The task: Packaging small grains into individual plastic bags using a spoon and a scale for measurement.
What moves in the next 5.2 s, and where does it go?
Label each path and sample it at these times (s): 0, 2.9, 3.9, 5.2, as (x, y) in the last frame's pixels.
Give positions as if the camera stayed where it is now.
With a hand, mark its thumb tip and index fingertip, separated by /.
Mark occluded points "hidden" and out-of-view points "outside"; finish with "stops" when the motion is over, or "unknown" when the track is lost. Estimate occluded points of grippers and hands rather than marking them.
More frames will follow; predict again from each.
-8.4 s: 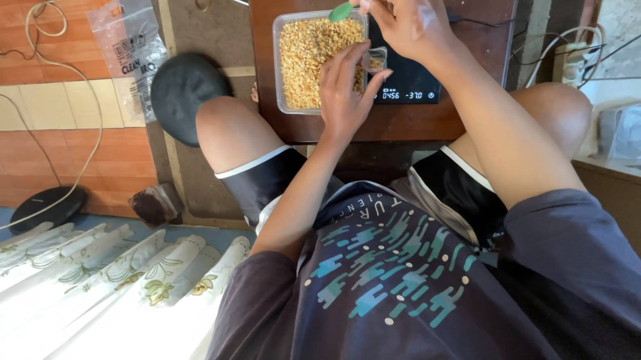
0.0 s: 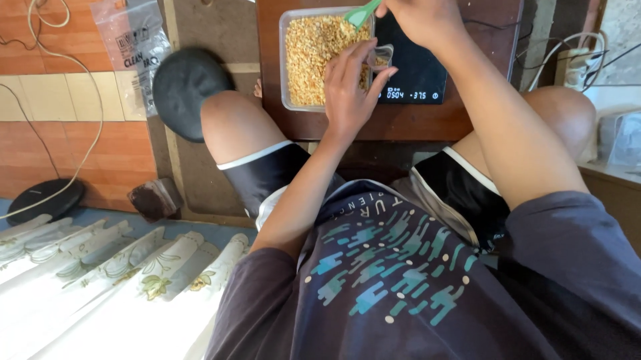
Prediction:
green plastic spoon: (368, 11) hidden (371, 14) (392, 28)

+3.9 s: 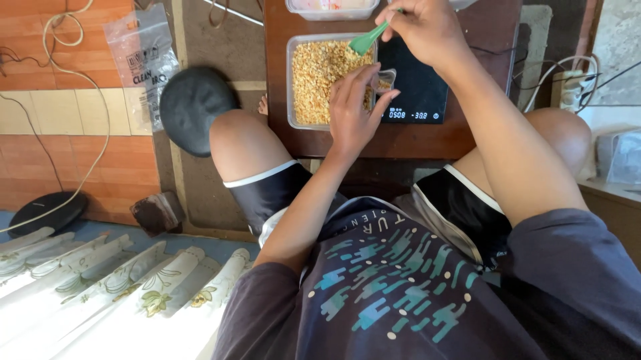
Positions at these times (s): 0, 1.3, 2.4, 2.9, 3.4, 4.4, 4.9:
green plastic spoon: (374, 35) (394, 49) (381, 22) (357, 43) (362, 39) (390, 50) (378, 46)
right hand: (387, 8)/(377, 22) (411, 15)/(415, 39) (400, 18)/(398, 27) (369, 29)/(360, 34) (379, 15)/(369, 25) (409, 19)/(403, 34) unknown

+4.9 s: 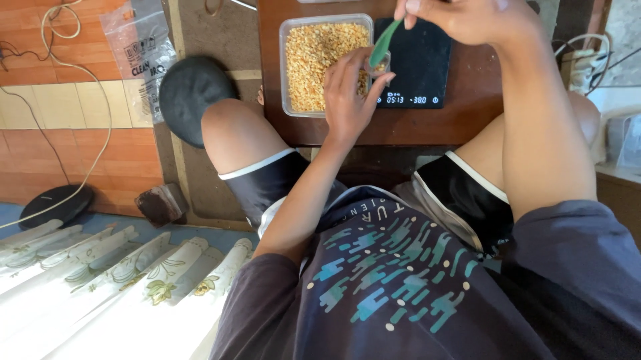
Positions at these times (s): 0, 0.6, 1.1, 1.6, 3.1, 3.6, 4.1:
green plastic spoon: (376, 26) (363, 22) (354, 29) (351, 31) hidden hidden (361, 25)

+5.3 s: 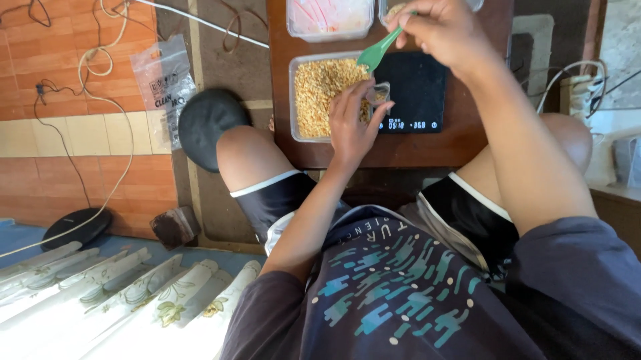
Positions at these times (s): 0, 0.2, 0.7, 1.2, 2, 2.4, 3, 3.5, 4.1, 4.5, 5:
green plastic spoon: (384, 46) (387, 52) (387, 65) (374, 64) (355, 63) (356, 61) (381, 46) (387, 64) (370, 45) (356, 61) (374, 46)
right hand: (399, 17)/(389, 26) (403, 22)/(393, 34) (401, 37)/(391, 50) unknown

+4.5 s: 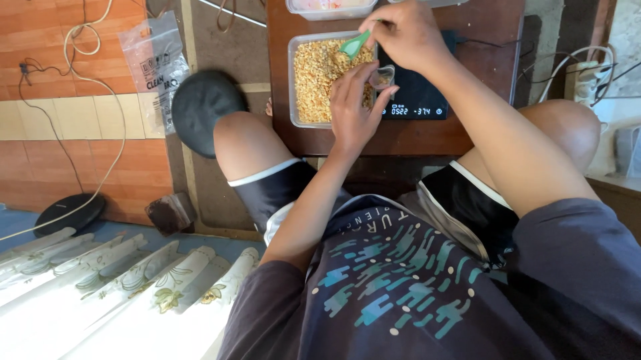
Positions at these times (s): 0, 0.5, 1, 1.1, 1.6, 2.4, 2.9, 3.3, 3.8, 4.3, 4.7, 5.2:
green plastic spoon: (360, 42) (379, 25) (393, 43) (391, 47) (389, 47) (578, 119) (576, 163) (566, 149) (391, 101) (378, 95) (386, 94) (407, 95)
small clear plastic bag of grains: (382, 79) (382, 78) (381, 80) (381, 80) (381, 81) (396, 72) (399, 70) (397, 59) (402, 53) stops
left hand: (397, 88)/(377, 64) (397, 88)/(377, 64) (395, 88)/(373, 68) (395, 88)/(373, 65) (395, 89)/(374, 67) (410, 85)/(395, 54) (414, 67)/(403, 48) (408, 64)/(408, 39) (410, 65)/(410, 37) (408, 65)/(404, 44) (407, 68)/(410, 37) (406, 69)/(411, 30)
right hand: (372, 22)/(359, 31) outside/(390, 9) (407, 8)/(415, 34) (405, 18)/(408, 38) (409, 16)/(407, 30) (606, 124)/(601, 125) (603, 163)/(596, 174) (603, 151)/(593, 152) (412, 96)/(405, 94) (396, 89)/(386, 88) (407, 88)/(396, 88) (431, 86)/(417, 87)

